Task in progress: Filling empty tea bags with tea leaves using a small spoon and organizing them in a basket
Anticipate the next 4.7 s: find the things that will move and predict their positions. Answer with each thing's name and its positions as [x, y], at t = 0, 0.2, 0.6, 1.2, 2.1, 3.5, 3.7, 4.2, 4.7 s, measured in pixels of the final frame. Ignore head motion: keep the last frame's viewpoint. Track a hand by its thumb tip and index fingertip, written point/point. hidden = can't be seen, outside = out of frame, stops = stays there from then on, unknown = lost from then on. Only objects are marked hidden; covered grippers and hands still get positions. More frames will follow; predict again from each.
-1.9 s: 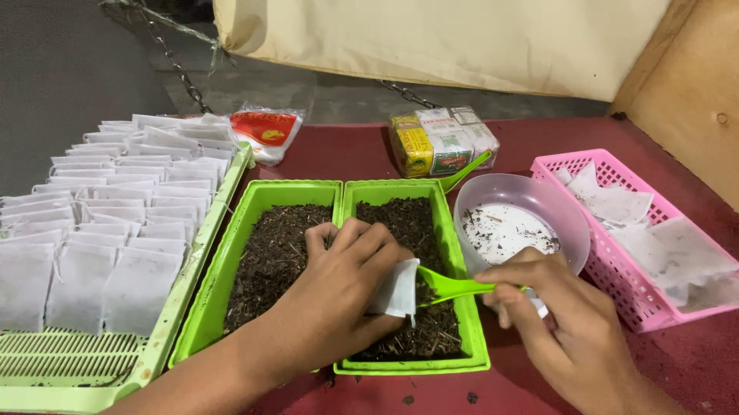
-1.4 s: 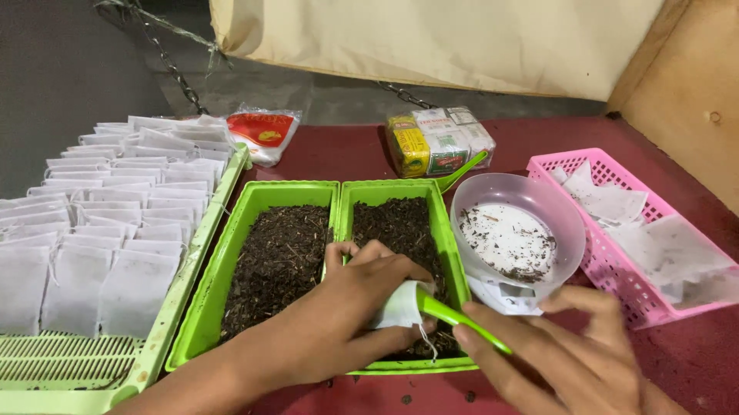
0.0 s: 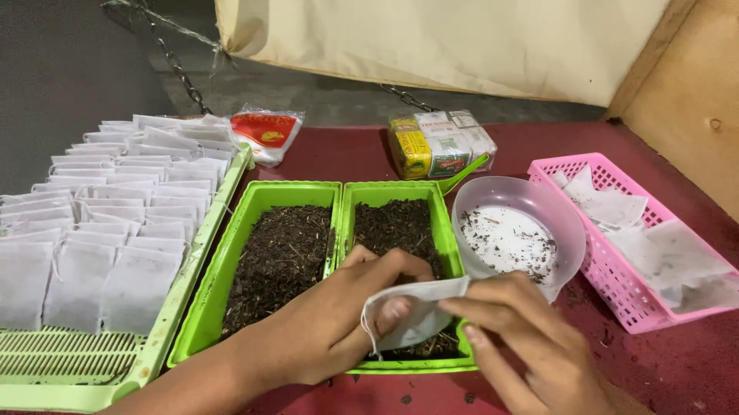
white drawstring tea bag: [413, 311] [437, 293] [428, 308] [423, 293] [524, 212] [506, 216] [505, 216] [501, 215] [507, 222]
left hand: [405, 307]/[430, 293] [430, 335]/[441, 294] [422, 326]/[426, 319] [434, 327]/[426, 303] [510, 229]/[481, 229] [401, 350]/[396, 294] [389, 333]/[386, 291] [390, 341]/[381, 283] [389, 340]/[386, 274]
right hand: [469, 333]/[447, 300] [482, 330]/[479, 283] [476, 335]/[454, 311] [464, 328]/[466, 293] [551, 237]/[553, 227] [533, 245]/[529, 217] [529, 247]/[525, 224] [529, 246]/[511, 244] [542, 238]/[532, 241]

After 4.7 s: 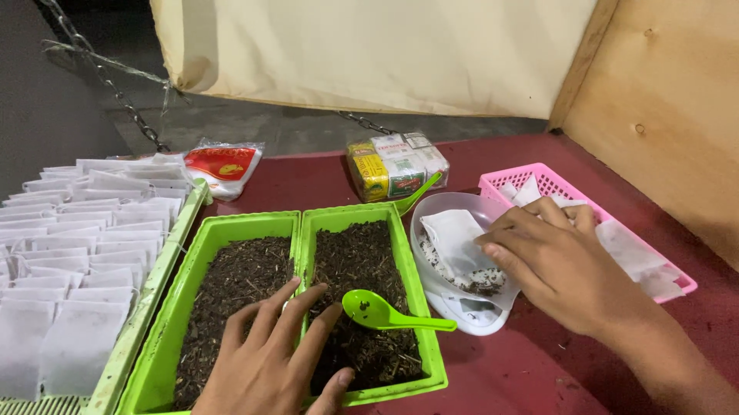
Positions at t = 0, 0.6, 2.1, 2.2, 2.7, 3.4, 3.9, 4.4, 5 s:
left hand: [350, 372]/[342, 305] [353, 377]/[343, 302] [353, 380]/[348, 307] [354, 379]/[349, 307] [352, 378]/[348, 307] [354, 378]/[351, 309] stops
right hand: [489, 252]/[483, 256] [526, 257]/[535, 264] [531, 218]/[526, 214] [529, 220]/[529, 225] [572, 245]/[562, 254] [555, 262]/[549, 269] [546, 251]/[549, 266] [516, 243]/[524, 265] [518, 247]/[530, 260]

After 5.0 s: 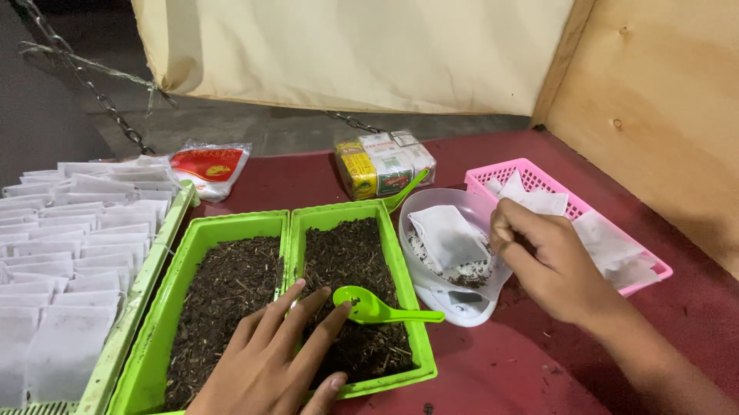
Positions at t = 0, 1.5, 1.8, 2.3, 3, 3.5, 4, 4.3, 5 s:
right hand: [501, 238]/[513, 251] [492, 213]/[482, 222] [492, 209]/[483, 219] [476, 223]/[469, 194] stops

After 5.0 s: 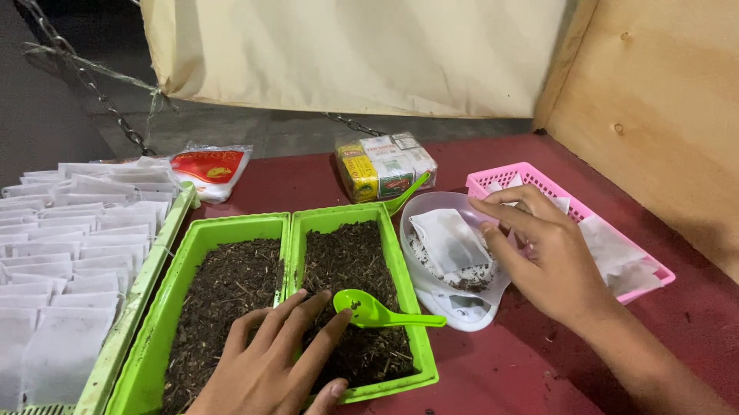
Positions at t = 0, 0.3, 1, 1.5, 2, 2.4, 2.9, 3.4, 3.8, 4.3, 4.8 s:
white drawstring tea bag: [448, 240] [448, 240] [448, 240] [451, 234] [459, 221] [419, 231] [160, 289] outside outside outside outside
left hand: [346, 382]/[347, 311] [345, 380]/[346, 311] [346, 379]/[345, 312] [347, 378]/[346, 312] [345, 378]/[345, 312] [339, 349]/[317, 263] [186, 302]/[197, 282] outside/[8, 317] outside outside/[52, 336] outside/[27, 372]
right hand: [484, 226]/[469, 201] [482, 229]/[468, 201] [480, 233]/[457, 234] [468, 244]/[456, 246] [476, 233]/[467, 221] [449, 247]/[458, 210] [227, 273]/[238, 269] [50, 359]/[16, 315] outside outside [7, 372]/[5, 299]

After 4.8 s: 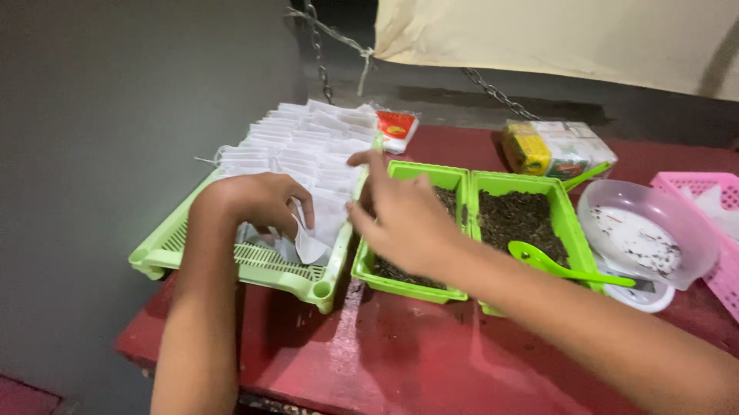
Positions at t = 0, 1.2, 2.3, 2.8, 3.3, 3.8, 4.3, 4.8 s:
white drawstring tea bag: [312, 234] [327, 227] [314, 231] stops
white drawstring tea bag: outside outside outside outside [703, 200] outside [733, 229] [608, 219]
left hand: [296, 239]/[310, 224] [347, 218]/[339, 194] outside outside [663, 181]/[660, 183] [700, 203]/[697, 206] [683, 210]/[687, 203] [571, 233]/[584, 202]
right hand: [352, 207]/[350, 167] outside outside outside outside outside outside [675, 231]/[665, 223]

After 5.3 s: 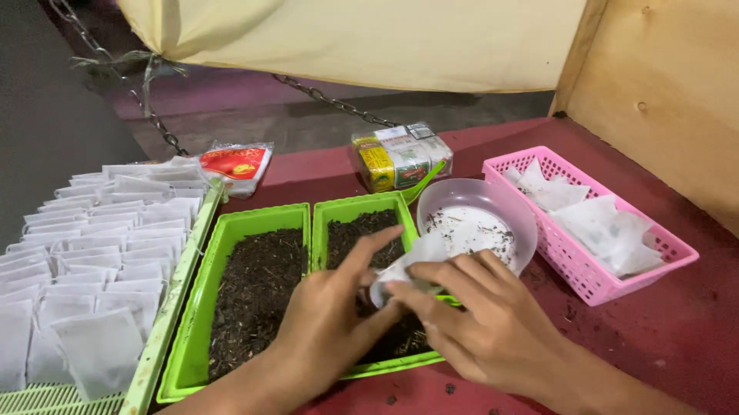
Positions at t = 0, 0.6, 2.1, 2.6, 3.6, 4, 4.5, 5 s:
white drawstring tea bag: [410, 267] [428, 289] [378, 296] [383, 299] [393, 271] [393, 283] [393, 286] [391, 290]
left hand: [402, 304]/[402, 231] [430, 343]/[403, 280] [379, 278]/[379, 265] [378, 280]/[384, 263] [410, 326]/[394, 248] [397, 315]/[403, 245] [393, 320]/[401, 242] [394, 319]/[400, 258]
right hand: [424, 311]/[394, 286] [442, 291]/[438, 284] [457, 266]/[432, 235] [432, 297]/[425, 289] [433, 285]/[423, 287] [426, 299]/[418, 289] [427, 301]/[418, 286] [424, 293]/[413, 287]

